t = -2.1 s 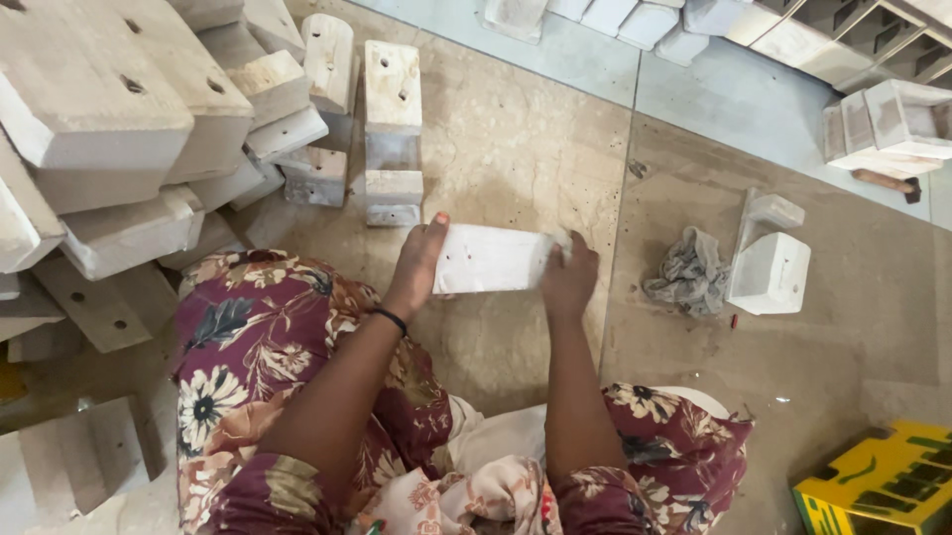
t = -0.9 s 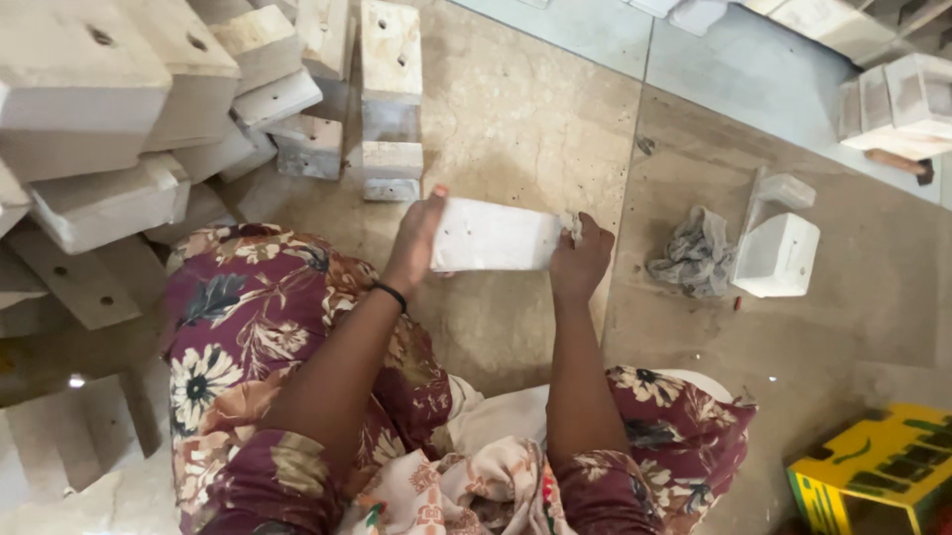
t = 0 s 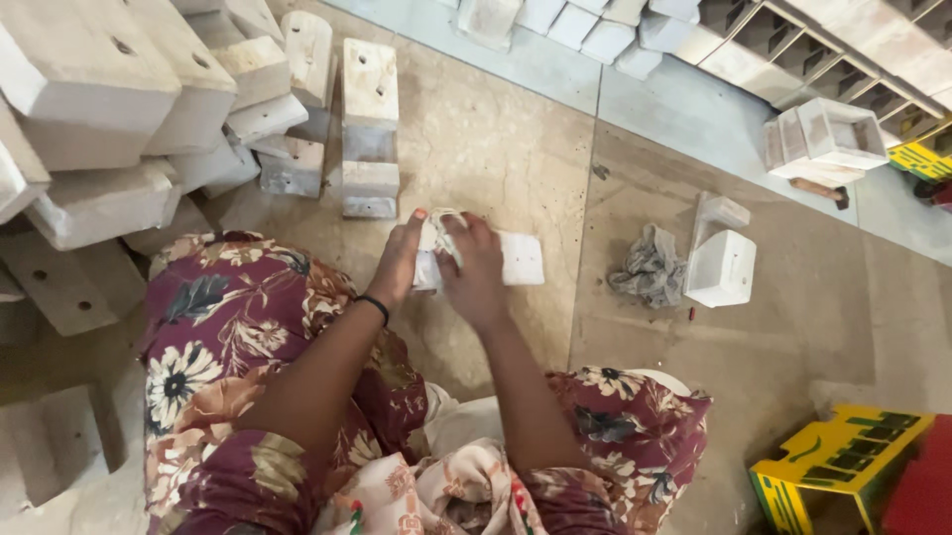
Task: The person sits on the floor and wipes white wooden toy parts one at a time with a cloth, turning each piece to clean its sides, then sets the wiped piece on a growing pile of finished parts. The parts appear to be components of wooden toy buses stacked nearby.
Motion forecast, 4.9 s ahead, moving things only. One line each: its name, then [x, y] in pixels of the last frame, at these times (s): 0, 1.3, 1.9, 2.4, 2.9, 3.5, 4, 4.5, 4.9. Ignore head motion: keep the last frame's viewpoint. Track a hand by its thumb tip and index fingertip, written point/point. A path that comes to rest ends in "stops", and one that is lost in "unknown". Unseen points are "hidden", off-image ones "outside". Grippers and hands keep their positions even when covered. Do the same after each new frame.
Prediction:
white wooden toy chassis: [483, 257] [443, 264] [437, 259] [459, 258] [445, 255] [448, 255] [448, 253] [444, 255] [457, 261]
off-white wiping cloth: [443, 233] [475, 235] [483, 261] [435, 250] [511, 254] [520, 256] [482, 254] [470, 255] [510, 252]
left hand: [421, 194]/[448, 232] [442, 222]/[443, 210] [406, 207]/[420, 208] [408, 205]/[419, 225] [395, 215]/[405, 233] [398, 221]/[398, 216] [430, 249]/[417, 207] [430, 261]/[423, 210] [435, 281]/[435, 218]
right hand: [449, 248]/[459, 215] [467, 238]/[486, 201] [486, 274]/[489, 239] [452, 289]/[447, 247] [516, 272]/[520, 235] [532, 271]/[537, 235] [485, 280]/[483, 247] [480, 280]/[469, 248] [531, 277]/[526, 246]

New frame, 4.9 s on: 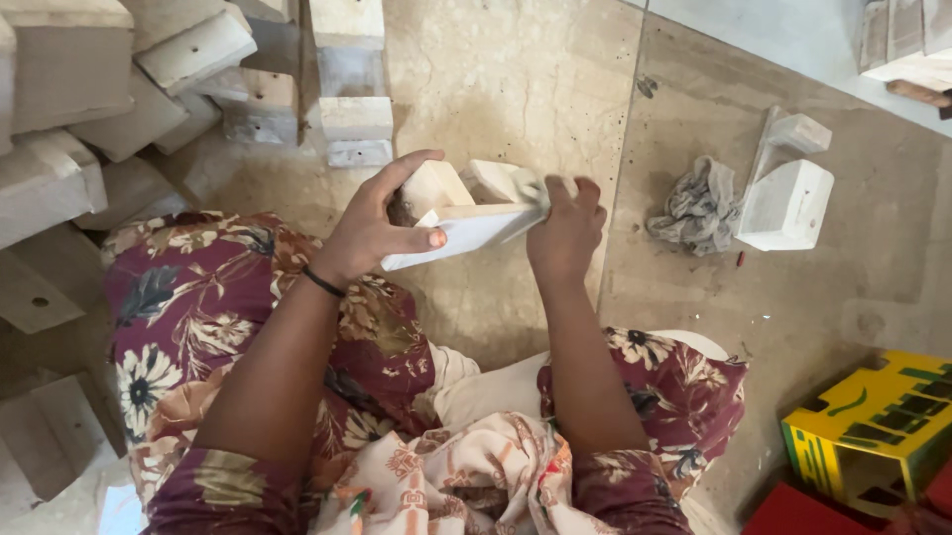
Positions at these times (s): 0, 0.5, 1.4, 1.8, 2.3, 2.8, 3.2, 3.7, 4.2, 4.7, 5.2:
white wooden toy chassis: [464, 213] [452, 220] [463, 216] [460, 220] [470, 221] [466, 233] [476, 225] [449, 175] [460, 198] stops
off-white wiping cloth: [530, 190] [499, 186] [577, 203] [526, 191] [466, 216] [525, 193] [579, 185] [504, 206] [546, 199] [521, 190] [470, 208]
left hand: [438, 239]/[437, 158] [434, 267]/[450, 178] [444, 273]/[455, 181] [442, 278]/[457, 186] [441, 282]/[448, 214] [442, 291]/[462, 196] [449, 285]/[466, 192] [384, 150]/[392, 139] [402, 171]/[405, 153] [417, 182]/[418, 155] [422, 186]/[421, 155]
right hand: [553, 219]/[549, 182] [522, 221]/[494, 188] [611, 199]/[629, 173] [526, 207]/[533, 181] [499, 248]/[469, 226] [543, 209]/[533, 178] [581, 208]/[574, 175] [505, 222]/[506, 184] [544, 196]/[560, 172] [517, 199]/[533, 169] [476, 241]/[470, 206]

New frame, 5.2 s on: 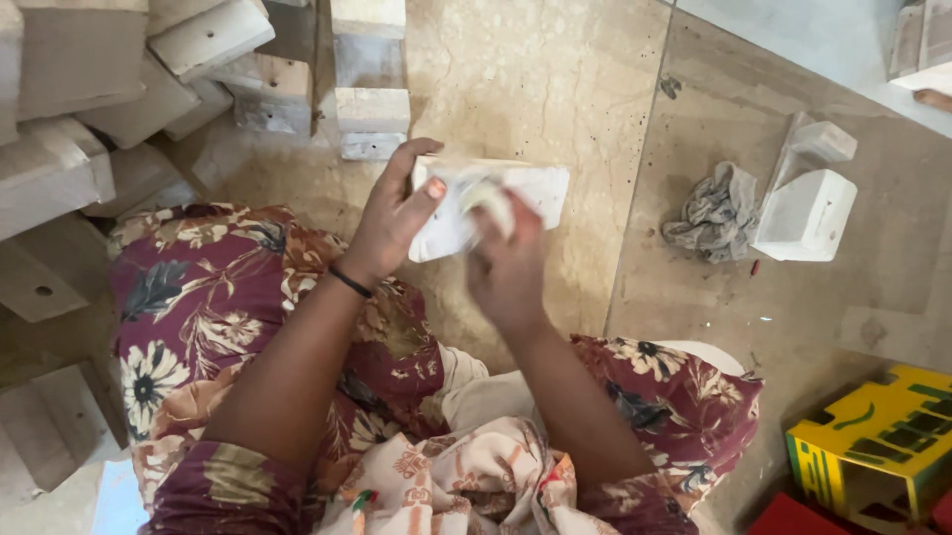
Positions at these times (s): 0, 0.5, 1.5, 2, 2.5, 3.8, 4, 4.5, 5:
white wooden toy chassis: [479, 201] [478, 182] [472, 165] [472, 173] [472, 170] [470, 166] [457, 174] [452, 193] [473, 207]
off-white wiping cloth: [485, 207] [464, 194] [490, 206] [575, 182] [540, 200] [565, 183] [534, 179] [503, 170] [526, 164]
left hand: [438, 183]/[437, 150] [395, 152]/[409, 144] [362, 145]/[424, 155] [366, 133]/[422, 139] [365, 127]/[427, 138] [372, 125]/[409, 130] [400, 132]/[419, 142] [473, 210]/[457, 113] [453, 258]/[479, 154]
right hand: [488, 240]/[485, 205] [486, 243]/[479, 216] [504, 243]/[483, 217] [558, 210]/[564, 175] [533, 214]/[538, 181] [554, 188]/[586, 164] [528, 197]/[550, 166] [493, 193]/[492, 154] [534, 168]/[543, 130]

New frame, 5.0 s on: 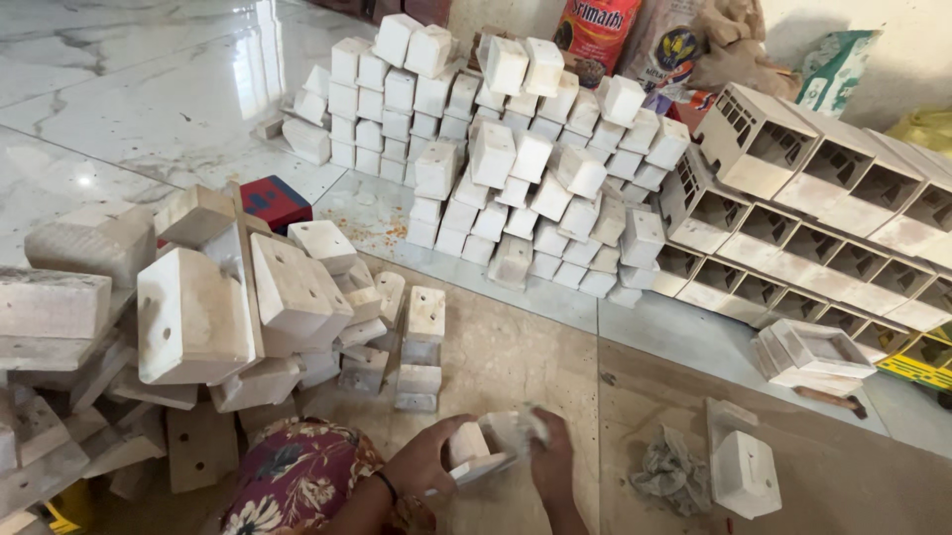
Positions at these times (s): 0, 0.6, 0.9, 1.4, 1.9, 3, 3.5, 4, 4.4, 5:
white wooden toy chassis: [482, 449] [487, 451] [510, 429] [490, 419] [488, 449] [469, 420] [452, 409] [447, 412] [441, 408] [465, 423]
off-white wiping cloth: [519, 431] [480, 462] [525, 452] [497, 456] [559, 429] [497, 434] [506, 451] [506, 462] [477, 450] [512, 457]
left hand: [466, 490]/[486, 413] [467, 483]/[489, 420] [491, 443]/[453, 387] [498, 439]/[457, 386] [492, 473]/[480, 407] [467, 452]/[439, 397] [449, 413]/[411, 384] [436, 398]/[403, 377] [426, 392]/[391, 377] [462, 418]/[428, 377]
right hand: [525, 434]/[529, 407] [476, 482]/[480, 451] [505, 456]/[514, 436] [486, 451]/[501, 434] [536, 433]/[569, 412] [498, 476]/[477, 458] [523, 476]/[507, 452] [501, 485]/[497, 457] [493, 474]/[491, 437] [505, 469]/[521, 435]

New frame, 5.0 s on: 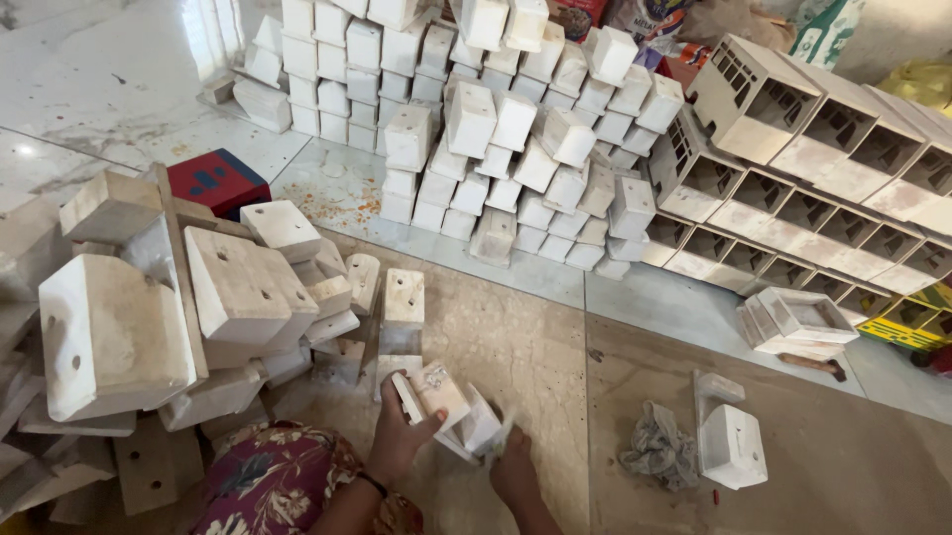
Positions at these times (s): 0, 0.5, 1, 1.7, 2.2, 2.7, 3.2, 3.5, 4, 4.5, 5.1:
white wooden toy chassis: [449, 410] [438, 422] [449, 440] [455, 435] [484, 451] [453, 436] [447, 435] [452, 433] [456, 446] [462, 451] [382, 309]
off-white wiping cloth: [500, 437] [487, 439] [494, 426] [463, 463] [504, 444] [517, 430] [491, 463] [518, 449] [506, 461] [523, 447] [535, 436]
left hand: [446, 407]/[409, 363] [408, 388]/[410, 361] [414, 406]/[430, 386] [454, 446]/[459, 399] [485, 457]/[492, 411] [419, 412]/[420, 379] [426, 419]/[414, 374] [430, 412]/[418, 366] [441, 418]/[443, 402] [434, 434]/[424, 454] [386, 359]/[406, 355]
right hand: [493, 450]/[508, 414] [507, 450]/[501, 408] [512, 446]/[501, 424] [481, 497]/[466, 450] [499, 454]/[503, 433] [521, 449]/[533, 426] [494, 476]/[494, 450] [517, 453]/[513, 430] [506, 457]/[498, 440] [532, 451]/[530, 436] [550, 445]/[547, 427]

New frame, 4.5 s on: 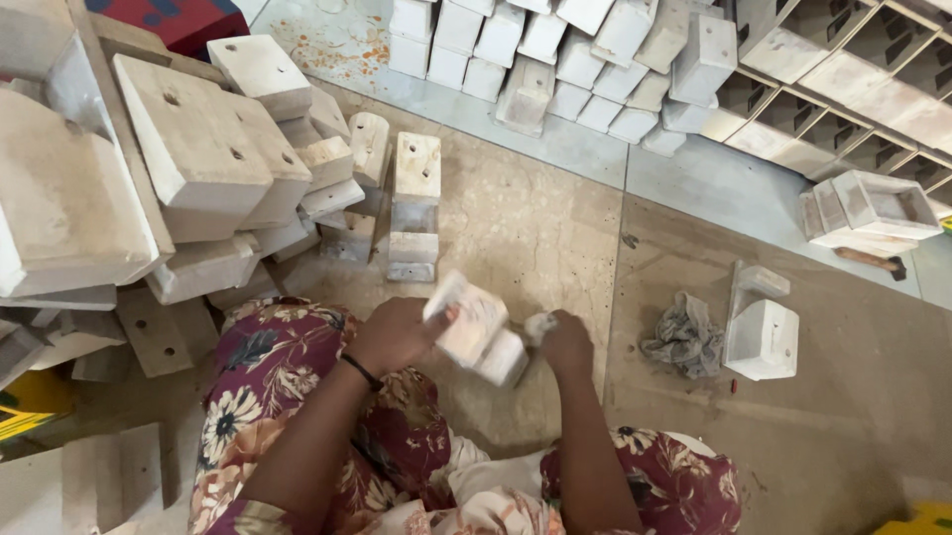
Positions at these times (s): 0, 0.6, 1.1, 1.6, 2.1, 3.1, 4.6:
white wooden toy chassis: [476, 330] [390, 176] [384, 191] stops
off-white wiping cloth: [540, 325] [553, 316] [541, 319] [533, 314] [457, 312] [401, 306] [569, 305]
white wooden toy chassis: [762, 324] [762, 324] [762, 324] [762, 324] [762, 324] [760, 334] [499, 298]
left hand: [449, 311]/[439, 329] [398, 232]/[420, 229] [405, 242]/[416, 249] [434, 276]/[431, 266] [471, 318]/[466, 290] [412, 298]/[401, 306] [463, 303]/[446, 282]
right hand: [549, 330]/[548, 316] [568, 325]/[566, 308] [554, 323]/[549, 304] [539, 317]/[542, 293] [500, 325]/[511, 281] [757, 333]/[770, 340] [549, 324]/[568, 288]

